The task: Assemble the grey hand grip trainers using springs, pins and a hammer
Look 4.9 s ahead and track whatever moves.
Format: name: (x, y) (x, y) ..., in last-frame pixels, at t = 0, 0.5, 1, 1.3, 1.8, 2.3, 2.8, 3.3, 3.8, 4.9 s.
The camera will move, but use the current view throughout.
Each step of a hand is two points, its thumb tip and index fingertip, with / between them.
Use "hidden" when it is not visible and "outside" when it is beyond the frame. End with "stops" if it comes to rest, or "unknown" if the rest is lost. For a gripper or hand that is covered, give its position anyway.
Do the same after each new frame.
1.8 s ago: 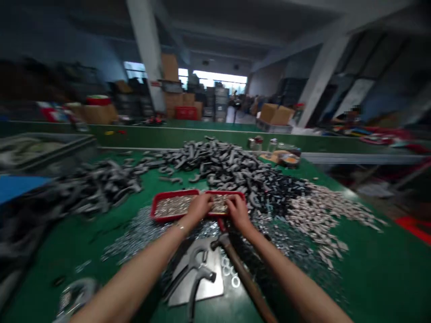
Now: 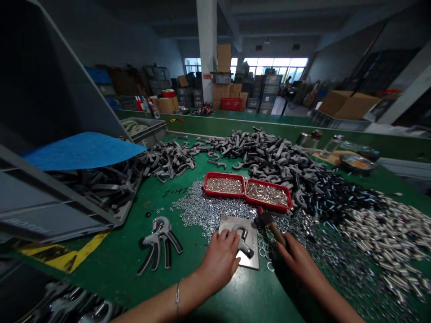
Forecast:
grey hand grip trainer: (239, 240) (240, 241) (234, 232) (233, 231) (230, 235) (229, 233) (230, 233) (231, 234) (231, 233) (233, 239)
wooden-handled claw hammer: (277, 235) (271, 238) (297, 242) stops
red-handled screwdriver: (261, 211) (261, 211) (261, 211) (262, 213) (253, 216) (247, 221) (260, 201) (263, 224) stops
left hand: (241, 258)/(244, 238) (238, 254)/(243, 240) (226, 239)/(226, 223) (227, 237)/(229, 224) (229, 242)/(227, 232) (228, 240)/(226, 232) (233, 244)/(228, 233) (227, 193)/(227, 194) (227, 223)/(226, 227) (213, 181)/(216, 183)
right hand: (278, 244)/(280, 248) (274, 242)/(273, 250) (267, 218)/(269, 220) (264, 217)/(267, 217) (244, 214)/(245, 219) (237, 218)/(240, 220) (251, 207)/(250, 209) (244, 197)/(242, 200) (234, 219)/(231, 221) (234, 185)/(235, 185)

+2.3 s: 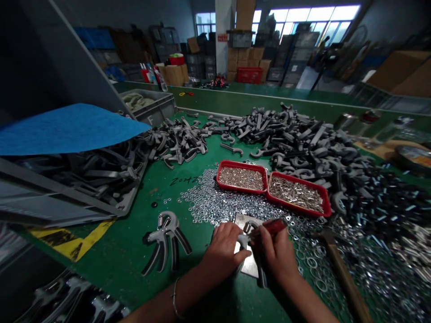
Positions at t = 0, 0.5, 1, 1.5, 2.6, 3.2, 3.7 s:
red-handled screwdriver: (271, 227) (293, 207) (291, 232) stops
left hand: (246, 249)/(244, 238) (251, 255)/(245, 239) (249, 192)/(248, 193) (245, 226)/(243, 231) (228, 173)/(232, 175) (243, 235)/(242, 238) (252, 243)/(249, 243)
right hand: (261, 227)/(263, 228) (283, 216)/(279, 217) (271, 200)/(268, 203) (255, 225)/(250, 225) (254, 178)/(255, 179) (257, 243)/(256, 247) (253, 247)/(251, 247)

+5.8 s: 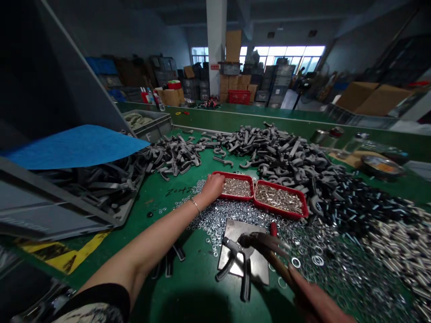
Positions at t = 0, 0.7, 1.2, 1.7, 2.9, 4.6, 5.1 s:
grey hand grip trainer: (239, 254) (241, 252) (243, 252) (244, 252) (246, 250) (158, 238) (158, 238)
wooden-handled claw hammer: hidden (298, 263) (295, 269) (294, 268) (298, 270) (288, 281) (292, 288)
left hand: (224, 183)/(226, 184) (246, 230)/(247, 235) (249, 232)/(249, 237) (250, 234)/(249, 238) (250, 238)/(249, 231) (155, 216)/(157, 219) (171, 206)/(165, 205)

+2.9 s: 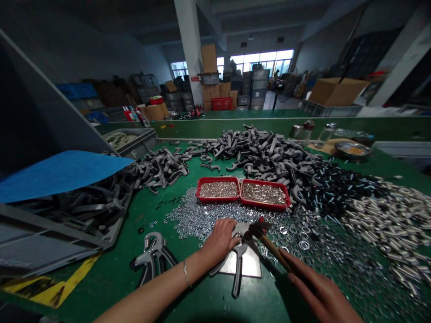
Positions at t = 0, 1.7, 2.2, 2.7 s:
grey hand grip trainer: (237, 247) (149, 252) stops
wooden-handled claw hammer: (278, 254) (275, 269) (280, 270) (280, 270)
left hand: (238, 234)/(237, 227) (143, 229)/(146, 232) (158, 217)/(152, 217) (241, 256)/(238, 254)
right hand: (292, 276)/(280, 250) (279, 276)/(277, 258) (373, 255)/(368, 253) (354, 221)/(353, 220)

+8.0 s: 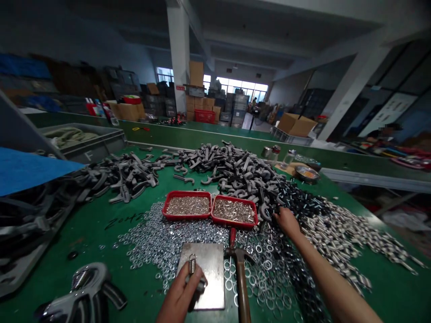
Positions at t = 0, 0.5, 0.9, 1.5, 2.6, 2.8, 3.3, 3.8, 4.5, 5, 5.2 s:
grey grip handle with adjuster slot: (199, 285) (199, 275) (191, 292) (190, 304) (185, 306) (196, 290) (205, 277) (204, 288) (199, 268) (196, 263) (196, 263)
silver coil spring: (192, 265) (188, 254) (183, 267) (188, 288) (183, 283) (194, 277) (199, 258) (202, 274) (205, 263) (207, 256) (207, 256)
black-knobbed adjusting screw: hidden (221, 268) (207, 287) (199, 305) (196, 308) (203, 290) (213, 276) (209, 291) (200, 279) stops
left hand: (202, 267)/(203, 278) (194, 255)/(202, 263) (187, 273)/(195, 272) (186, 298)/(192, 296) (185, 295)/(186, 298) (197, 283)/(201, 279) (199, 260)/(203, 260) (206, 277)/(208, 277) (216, 247)/(213, 241) (227, 213)/(226, 207) (226, 212)/(223, 208)
right hand: (272, 212)/(275, 209) (233, 264)/(232, 256) (206, 308)/(200, 290) (198, 293)/outside outside (201, 288)/(199, 317) (206, 287)/(211, 287) (210, 285)/(202, 312) (236, 305)/(232, 302) (243, 304)/(244, 281) (245, 292)/(241, 282)

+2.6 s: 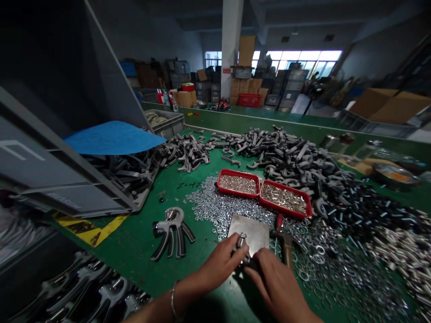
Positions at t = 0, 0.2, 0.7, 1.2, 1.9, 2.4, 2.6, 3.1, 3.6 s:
grey grip handle with adjuster slot: (242, 257) (251, 249) (257, 243) (256, 251) (247, 236) (246, 232) stops
silver coil spring: (240, 240) (249, 239) (251, 227) (255, 240) (255, 234) (256, 230) stops
black-knobbed adjusting screw: (251, 262) (257, 252) (265, 245) (260, 255) (249, 244) stops
left hand: (247, 247)/(246, 251) (256, 243)/(258, 242) (256, 228)/(257, 230) (263, 242)/(263, 244) (267, 224)/(263, 218) (277, 198)/(275, 193) (276, 197)/(273, 193) (273, 194)/(275, 195) (249, 221)/(244, 225)
right hand: (249, 268)/(249, 274) (260, 248)/(254, 269) (264, 249)/(264, 252) (267, 249)/(256, 267) (286, 276)/(279, 273) (291, 279)/(290, 263) (297, 270)/(289, 262) unknown

